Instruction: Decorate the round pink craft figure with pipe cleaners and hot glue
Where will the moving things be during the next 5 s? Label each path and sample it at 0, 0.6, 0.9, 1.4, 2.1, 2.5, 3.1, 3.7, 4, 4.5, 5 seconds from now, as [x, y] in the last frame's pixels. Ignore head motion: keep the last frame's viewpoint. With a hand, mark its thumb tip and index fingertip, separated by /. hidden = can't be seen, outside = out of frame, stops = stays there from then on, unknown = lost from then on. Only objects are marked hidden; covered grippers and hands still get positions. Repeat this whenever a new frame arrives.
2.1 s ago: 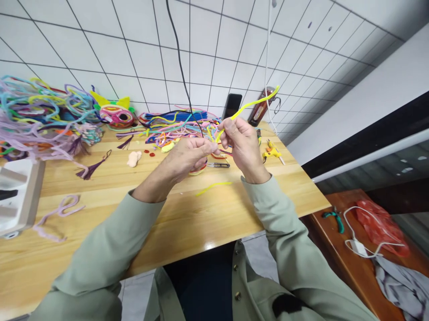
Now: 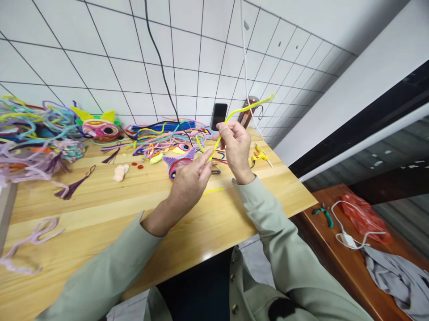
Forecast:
long yellow pipe cleaner: [233, 114] [235, 116] [226, 123] [236, 132] [225, 139] [233, 146] [231, 176] [222, 194] [218, 200] [212, 205] [221, 187]
left hand: [209, 165]/[216, 153] [207, 162]/[215, 154] [205, 161]/[213, 153] [207, 166]/[214, 161] [197, 172]/[208, 167] [206, 172]/[217, 169] [199, 195]/[197, 203] [213, 204]/[210, 212] [217, 208]/[214, 206] [210, 208]/[212, 216] [184, 192]/[166, 177]
right hand: [216, 115]/[218, 129] [221, 112]/[223, 126] [222, 108]/[219, 122] [234, 111]/[234, 131] [225, 119]/[228, 140] [238, 109]/[236, 126] [247, 141]/[242, 150] [215, 207]/[209, 202] [220, 201]/[215, 206] [210, 206]/[210, 208] [217, 188]/[220, 190]

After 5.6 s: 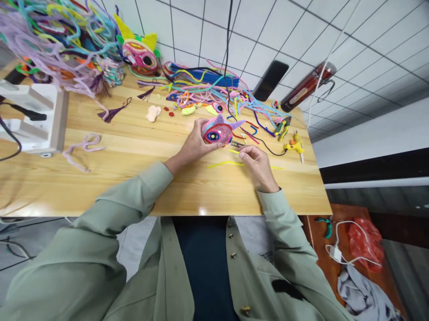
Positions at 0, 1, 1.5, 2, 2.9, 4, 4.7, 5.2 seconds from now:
long yellow pipe cleaner: [240, 154] [248, 166] stops
yellow hot glue gun: [295, 145] [295, 145] [298, 140] [302, 133] [254, 142] [243, 142] stops
right hand: [236, 153]/[239, 155] [262, 149]/[262, 150] unknown

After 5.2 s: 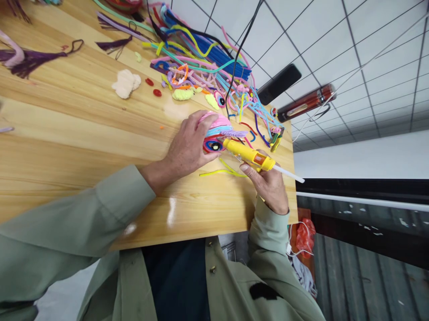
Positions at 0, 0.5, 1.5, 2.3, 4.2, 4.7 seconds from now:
long yellow pipe cleaner: [237, 174] [237, 174] [237, 174] [237, 174] [237, 174] [230, 168]
yellow hot glue gun: [250, 155] [250, 155] [251, 155] [251, 155] hidden [288, 162]

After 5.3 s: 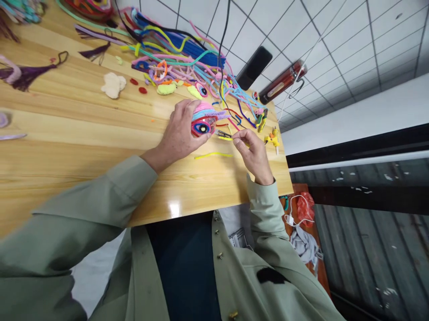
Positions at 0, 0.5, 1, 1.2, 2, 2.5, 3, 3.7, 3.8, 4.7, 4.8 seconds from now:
long yellow pipe cleaner: [231, 139] [217, 125] [214, 125] [214, 126] [213, 126] [213, 126] [212, 126] stops
left hand: [211, 134]/[200, 103] [209, 137]/[204, 103] [209, 136]/[204, 104] [208, 132]/[204, 105] [202, 120]/[203, 106] stops
right hand: [233, 138]/[231, 141] [220, 119]/[218, 124] [218, 118]/[218, 127] [218, 118]/[219, 126] [217, 119]/[217, 128] [216, 120]/[216, 123] [215, 119]/[216, 124] [213, 120]/[217, 129] stops

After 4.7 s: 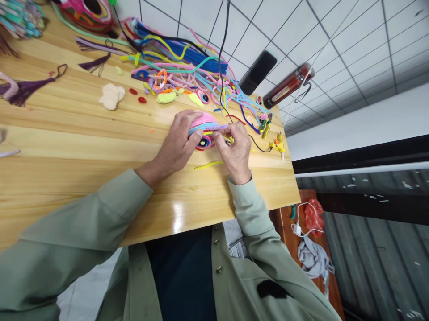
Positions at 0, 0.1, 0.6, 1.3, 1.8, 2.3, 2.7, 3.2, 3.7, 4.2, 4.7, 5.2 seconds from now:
round pink craft figure: [204, 132] [204, 132] [202, 132] [198, 131] [198, 132] [196, 133] [195, 133] [192, 133] [191, 134] [193, 134] [191, 134] [195, 132]
long yellow pipe cleaner: [210, 133] [210, 133] [210, 134] [207, 130] [204, 124] [201, 124] [203, 123] [201, 124] [200, 126] [201, 125] [200, 124] [204, 120]
left hand: [203, 132]/[205, 116] [203, 132]/[205, 116] [202, 132]/[201, 115] [199, 129]/[190, 115] [196, 124]/[188, 115] [194, 125]/[185, 117] [203, 124]/[191, 111] [191, 122]/[179, 112] [191, 122]/[180, 113] [186, 113]/[180, 112] [194, 120]/[176, 112] [190, 112]/[179, 109]
right hand: [213, 130]/[217, 137] [213, 130]/[217, 137] [213, 129]/[213, 136] [213, 132]/[207, 132] [209, 136]/[204, 124] [206, 136]/[201, 123] [204, 135]/[197, 122] [207, 137]/[202, 127] [202, 139]/[198, 130] [199, 142]/[199, 128] [197, 142]/[198, 128] [202, 142]/[206, 118]

